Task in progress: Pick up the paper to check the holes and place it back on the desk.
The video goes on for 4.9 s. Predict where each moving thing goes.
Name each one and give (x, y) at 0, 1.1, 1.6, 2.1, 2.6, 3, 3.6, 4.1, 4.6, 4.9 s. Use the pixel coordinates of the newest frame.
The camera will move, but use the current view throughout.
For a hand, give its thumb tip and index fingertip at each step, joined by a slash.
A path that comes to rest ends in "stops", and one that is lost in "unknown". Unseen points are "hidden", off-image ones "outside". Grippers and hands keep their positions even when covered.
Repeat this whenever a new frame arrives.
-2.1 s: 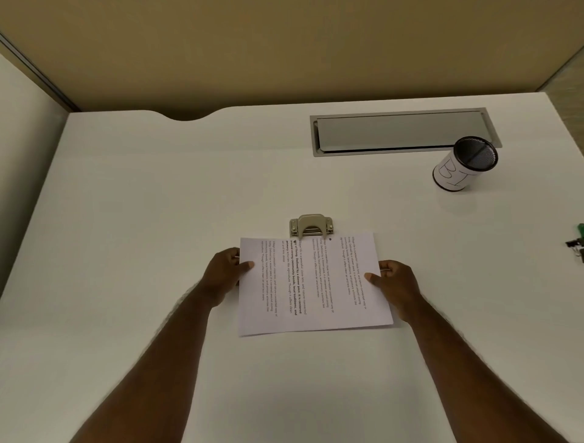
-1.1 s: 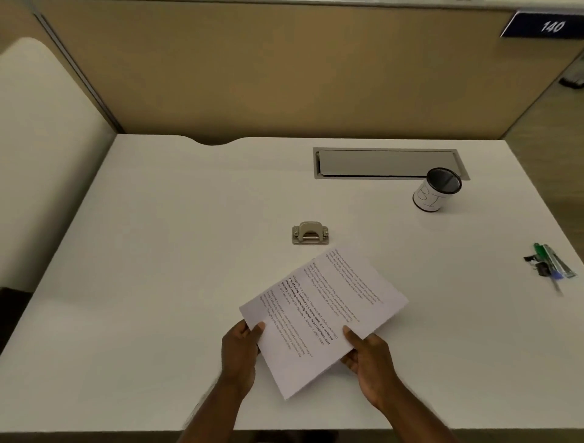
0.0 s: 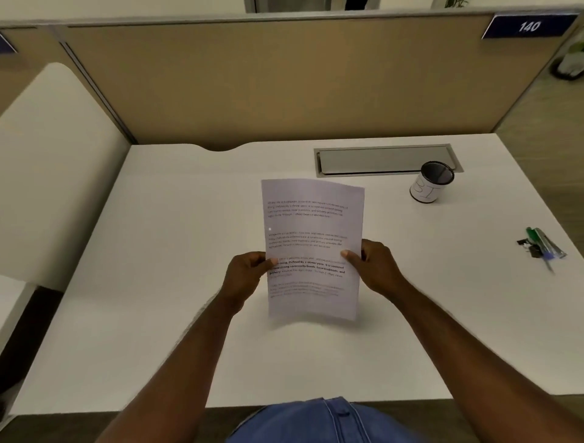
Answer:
printed paper sheets: (312, 249) (324, 255) (323, 247) (324, 246) (323, 250) (319, 226) (290, 237) (214, 261) (168, 272) (167, 272)
left hand: (276, 260)/(279, 259) (288, 247)/(296, 238) (289, 245)/(295, 234) (291, 247)/(300, 235) (289, 242)/(297, 238) (285, 212)/(291, 205) (255, 268)/(258, 265) (176, 279)/(182, 281) (133, 288)/(133, 291) (132, 291)/(123, 297)
right hand: (345, 251)/(344, 252) (359, 251)/(354, 245) (358, 248)/(354, 240) (356, 249)/(353, 244) (355, 251)/(353, 245) (361, 257)/(358, 260) (321, 262)/(321, 268) (238, 280)/(236, 284) (190, 285)/(191, 292) (191, 287)/(196, 291)

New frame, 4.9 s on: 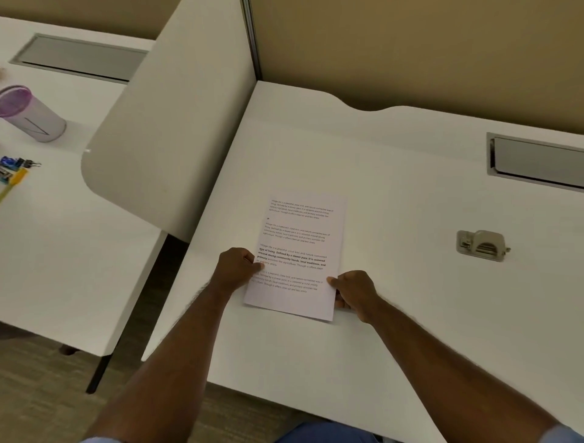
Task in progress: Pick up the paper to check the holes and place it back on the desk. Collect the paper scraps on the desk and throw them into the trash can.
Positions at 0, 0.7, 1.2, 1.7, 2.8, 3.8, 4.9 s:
printed paper sheets: (297, 252) (278, 239) stops
left hand: (263, 266)/(252, 269) (301, 275)/(294, 273) (415, 358)/(405, 333) (451, 399)/(410, 313) (455, 400)/(413, 307) (475, 386)/(427, 316) (457, 390)/(416, 321)
right hand: (329, 280)/(336, 288) (468, 317)/(469, 324) (484, 403)/(527, 373) (459, 375)/(494, 334) (471, 324)/(456, 302) (513, 353)/(505, 323) (472, 353)/(494, 321)

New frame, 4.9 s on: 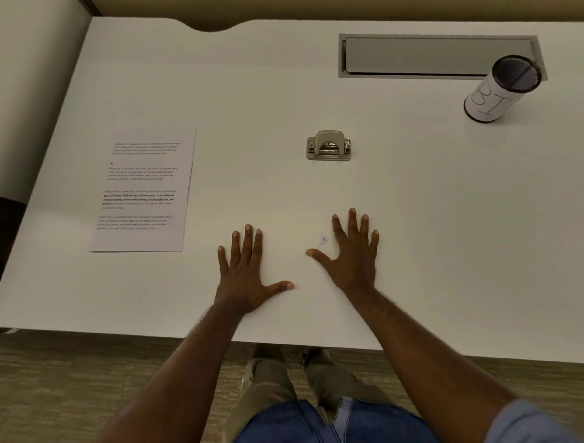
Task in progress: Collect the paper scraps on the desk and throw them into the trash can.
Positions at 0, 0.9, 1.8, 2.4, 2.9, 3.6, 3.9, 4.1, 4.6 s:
small white paper scraps: (323, 240) hidden (344, 235) (350, 235) (383, 219) (546, 87) (562, 52) (541, 59) hidden
left hand: (292, 283)/(256, 229) (291, 278)/(255, 227) (277, 280)/(270, 262) (324, 242)/(316, 230) (309, 222)/(315, 219) (403, 235)/(401, 191) (422, 236)/(426, 186) (418, 225)/(411, 175) (411, 215)/(405, 168)
right hand: (311, 249)/(336, 216) (333, 253)/(323, 249) (346, 237)/(349, 229) (352, 237)/(355, 231) (384, 225)/(389, 219) (539, 92)/(546, 87) (547, 68)/(560, 61) (535, 68)/(531, 64) (545, 58)/(533, 55)

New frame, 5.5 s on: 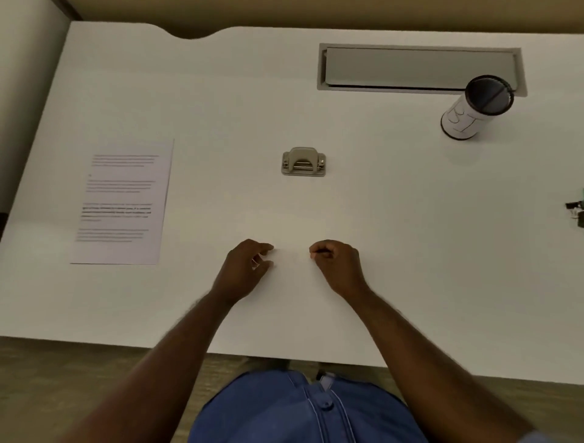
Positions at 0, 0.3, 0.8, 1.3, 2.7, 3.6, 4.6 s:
small white paper scraps: (282, 260) (282, 260) hidden hidden hidden hidden (248, 256)
left hand: (268, 263)/(271, 249) (259, 267)/(267, 255) (247, 266)/(255, 254) (246, 271)/(250, 256) (259, 225)/(281, 224) (221, 244)/(235, 246) (251, 222)/(272, 218)
right hand: (317, 257)/(311, 253) (291, 269)/(298, 253) (286, 272)/(287, 259) (302, 271)/(294, 268) (301, 249)/(296, 242) (286, 263)/(292, 257) (251, 253)/(248, 245)

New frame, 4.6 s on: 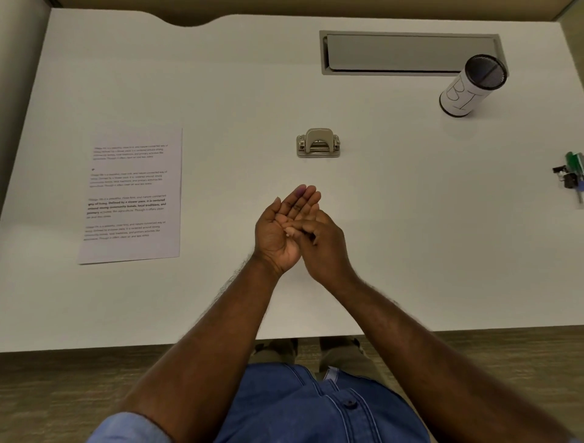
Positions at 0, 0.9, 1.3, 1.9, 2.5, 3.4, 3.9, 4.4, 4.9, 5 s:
small white paper scraps: (289, 232) (245, 239) (239, 242) (242, 244) (288, 229) (288, 226) (243, 226) (232, 236) (236, 241) (235, 241)
left hand: (285, 200)/(311, 192) (245, 210)/(264, 199) (241, 214)/(259, 201) (245, 215)/(264, 205) (286, 201)/(310, 191) (287, 198)/(310, 187) (241, 198)/(257, 185) (231, 209)/(247, 197) (236, 212)/(253, 201) (236, 213)/(253, 202)
right hand: (292, 229)/(286, 221) (332, 242)/(335, 232) (318, 237)/(329, 228) (331, 234)/(326, 238) (298, 226)/(298, 229) (311, 222)/(307, 215) (342, 235)/(343, 223) (322, 235)/(325, 231) (332, 233)/(329, 237) (335, 229)/(330, 233)

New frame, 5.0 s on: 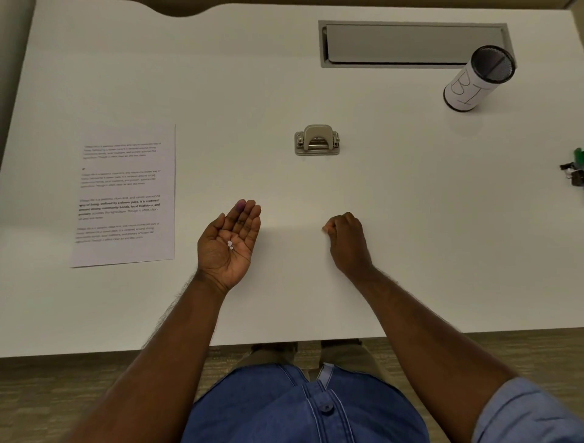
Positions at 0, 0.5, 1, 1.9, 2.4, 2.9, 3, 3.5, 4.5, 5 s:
small white paper scraps: (230, 245) (231, 247) (234, 246) (255, 234) hidden hidden hidden hidden hidden hidden
left hand: (230, 215)/(248, 204) (232, 217)/(250, 206) (235, 216)/(254, 205) (257, 204)/(278, 195) (330, 184)/(337, 195) (433, 121)/(428, 119) (450, 91)/(449, 94) (474, 39)/(501, 40) outside (447, 15)/(480, 26)
right hand: (334, 230)/(329, 234) (336, 219)/(335, 221) (325, 237)/(326, 232) (346, 224)/(346, 223) (376, 203)/(373, 200) (489, 126)/(494, 123) (505, 101)/(512, 96) (545, 29)/(508, 57) (569, 101)/(533, 101) (502, 123)/(481, 128)

